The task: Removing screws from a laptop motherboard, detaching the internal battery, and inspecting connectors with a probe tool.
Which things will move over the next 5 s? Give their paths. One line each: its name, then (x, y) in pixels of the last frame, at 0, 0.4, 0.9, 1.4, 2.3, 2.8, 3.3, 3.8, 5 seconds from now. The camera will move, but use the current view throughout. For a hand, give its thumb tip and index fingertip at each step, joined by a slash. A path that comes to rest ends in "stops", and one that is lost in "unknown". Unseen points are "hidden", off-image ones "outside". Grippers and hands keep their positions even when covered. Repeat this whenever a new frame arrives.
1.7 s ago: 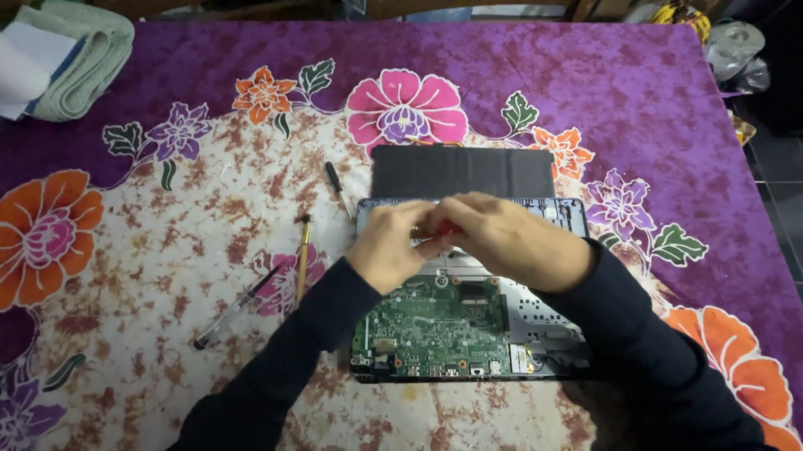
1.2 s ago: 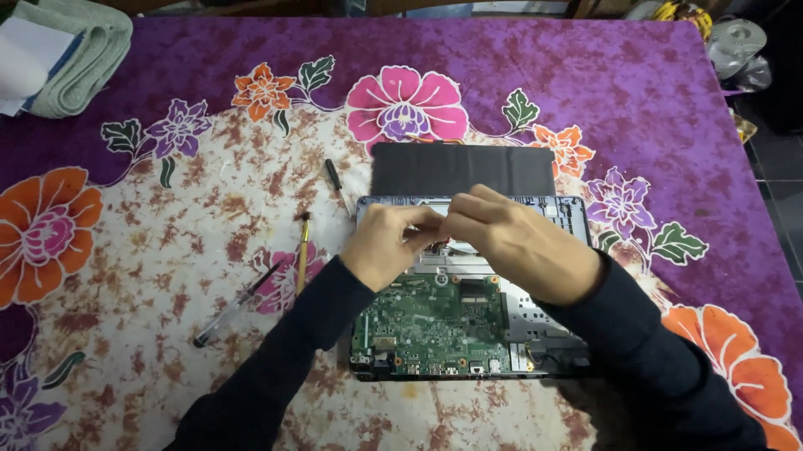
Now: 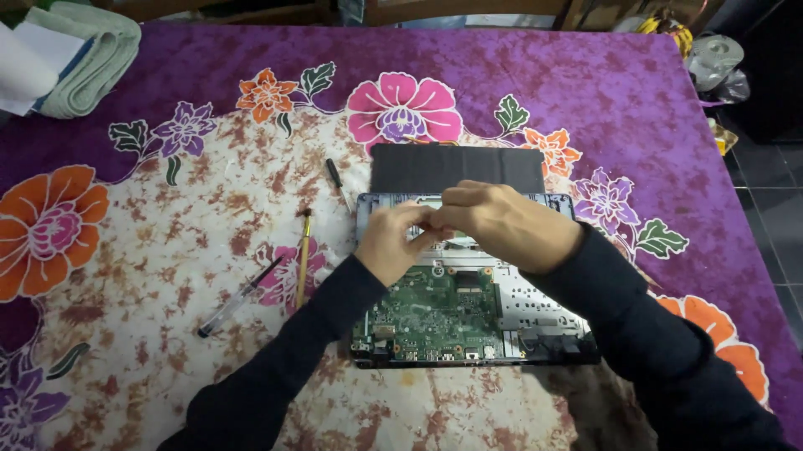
red-handled screwdriver: (444, 228) (446, 219) (441, 229) (446, 226) (449, 215) (445, 219) (445, 222) (445, 225) (482, 194)
right hand: (437, 218)/(448, 232) (442, 225)/(449, 216) (438, 218)/(449, 218) (438, 214)/(451, 227) (435, 213)/(443, 212) (438, 219)/(446, 222) (448, 215)/(447, 221) (440, 221)/(442, 220) (502, 182)/(509, 183)

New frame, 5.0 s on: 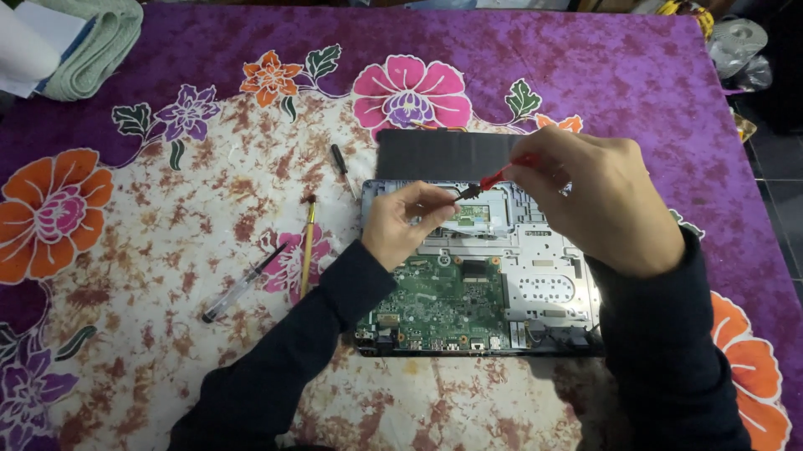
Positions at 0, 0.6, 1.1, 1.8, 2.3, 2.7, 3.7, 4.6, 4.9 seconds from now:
red-handled screwdriver: (492, 180) (480, 189) (480, 188) (456, 192) (348, 218) hidden hidden (324, 213) (324, 213)
wooden-handled brush: (307, 249) (307, 249) (307, 249) (307, 249) (307, 249) (308, 265) (243, 234) (394, 191) (451, 176)
left hand: (455, 214)/(454, 202) (451, 211)/(450, 205) (447, 204)/(449, 199) (445, 253)/(441, 235) (466, 277)/(450, 249) (466, 275)/(450, 258) (463, 276)/(443, 263) (477, 286)/(455, 253) (499, 305)/(458, 240)
right hand: (514, 167)/(522, 168) (494, 177)/(499, 180) (489, 178)/(497, 176) (474, 211)/(477, 204) (345, 209)/(349, 211) (307, 222)/(316, 223) (237, 239)/(245, 239) (364, 217)/(362, 215) (435, 177)/(441, 193)

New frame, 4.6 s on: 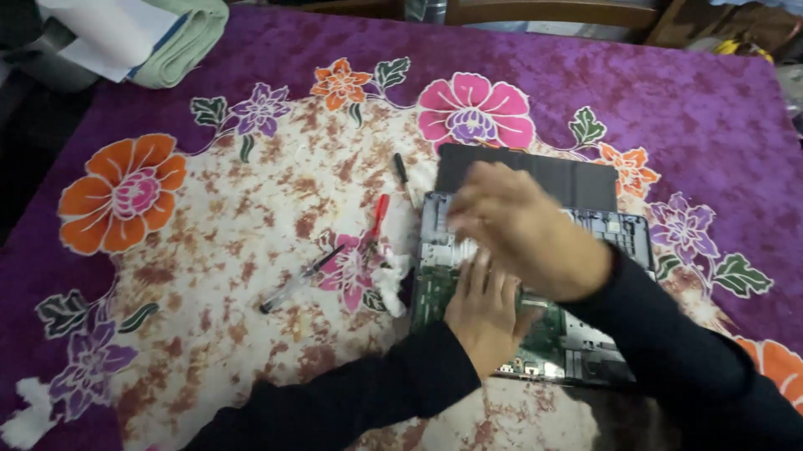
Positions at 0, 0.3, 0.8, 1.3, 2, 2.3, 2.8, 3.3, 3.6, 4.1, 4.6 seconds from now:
wooden-handled brush: (483, 208) (531, 197) (528, 186) (526, 186) (514, 200) (512, 202) (514, 199) (518, 193) (519, 195) (528, 185) (532, 185)
left hand: (539, 309)/(514, 273) (559, 331)/(521, 261) (557, 323)/(524, 261) stops
right hand: (453, 230)/(448, 228) (516, 198)/(517, 213) (511, 192)/(506, 202) (508, 193)/(507, 209) (502, 202)/(503, 212) (503, 205)/(505, 209) (500, 202)/(498, 207) (502, 195)/(503, 203) (506, 197)/(515, 209) (512, 188)/(510, 193) (514, 186)/(511, 195)

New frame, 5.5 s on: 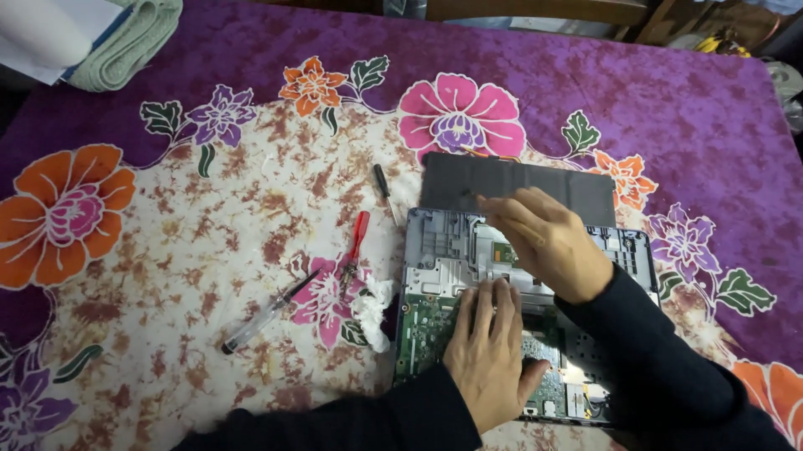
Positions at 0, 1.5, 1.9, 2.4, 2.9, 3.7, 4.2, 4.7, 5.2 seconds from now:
wooden-handled brush: (507, 215) (486, 216) (487, 237) (463, 192) (465, 194) (452, 202) (439, 211) (442, 210) (437, 200)
right hand: (489, 218)/(480, 205) (490, 230)/(473, 224) (487, 244)/(469, 236) (448, 197)/(453, 209) (455, 198)/(450, 208) (433, 208)/(429, 222) (421, 222)/(423, 235) (422, 221)/(420, 239) (426, 205)/(440, 217)

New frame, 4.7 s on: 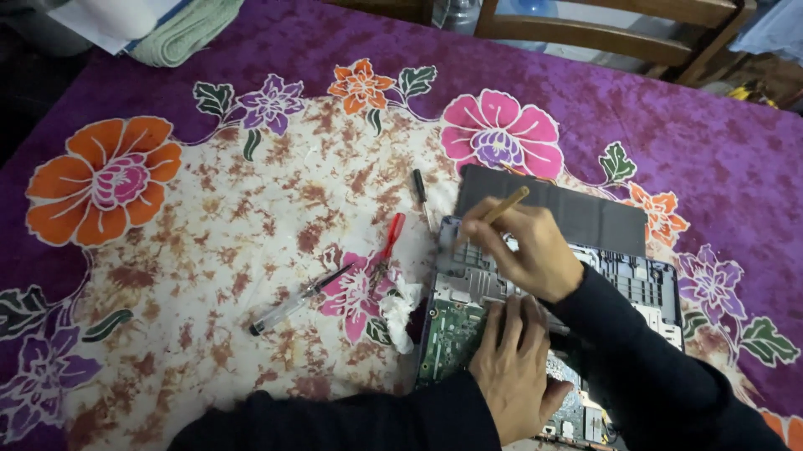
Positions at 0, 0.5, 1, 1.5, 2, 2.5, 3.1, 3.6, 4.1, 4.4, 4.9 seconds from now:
wooden-handled brush: (489, 218) (484, 208) (474, 217) (450, 243) (491, 252) (491, 245) (502, 247) (533, 243) (550, 224) (559, 224) (572, 241)
left hand: (571, 386)/(538, 313) (572, 386)/(539, 310) (571, 384)/(540, 309) (572, 388)/(551, 328) (574, 387)/(543, 333) (573, 387)/(538, 325) (573, 386)/(540, 321) (574, 385)/(542, 307) stops
right hand: (470, 226)/(462, 243) (473, 211)/(483, 225) (459, 228)/(460, 231) (435, 257)/(465, 267) (473, 261)/(478, 258) (475, 257)/(489, 263) (489, 258)/(498, 259) (519, 249)/(518, 250) (543, 225)/(537, 234) (541, 226)/(536, 229) (558, 247)/(551, 253)

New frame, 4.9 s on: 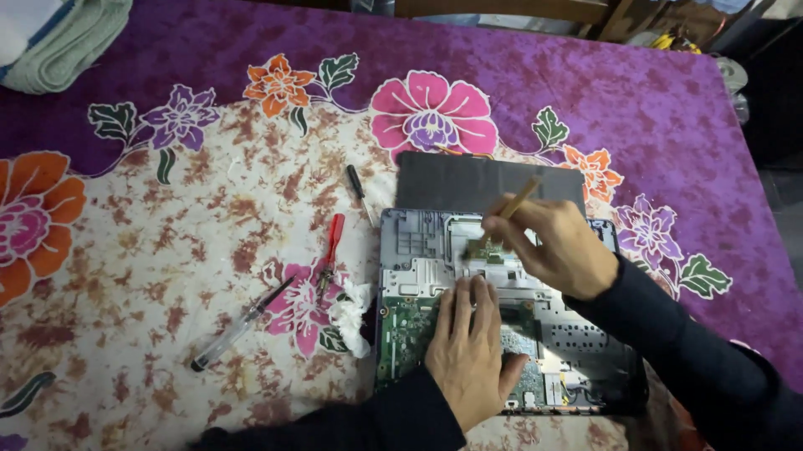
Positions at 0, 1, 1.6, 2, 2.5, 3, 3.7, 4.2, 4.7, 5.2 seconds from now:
wooden-handled brush: (503, 215) (555, 212) (575, 224) (584, 230) (581, 233) (563, 228) (544, 229) (527, 248) (525, 243) (525, 240)
left hand: (530, 355)/(491, 286) (527, 355)/(497, 290) (557, 350)/(517, 279) (556, 349)/(519, 279) (553, 348)/(518, 281) (553, 348)/(520, 282) (550, 347)/(521, 276) (545, 347)/(518, 277) stops
right hand: (490, 224)/(486, 230) (537, 214)/(530, 214) (560, 223)/(553, 234) (573, 231)/(566, 239) (571, 234)/(568, 246) (548, 233)/(544, 232) (532, 233)/(536, 236) (519, 255)/(509, 256) (514, 247)/(513, 253) (501, 242)/(499, 238)

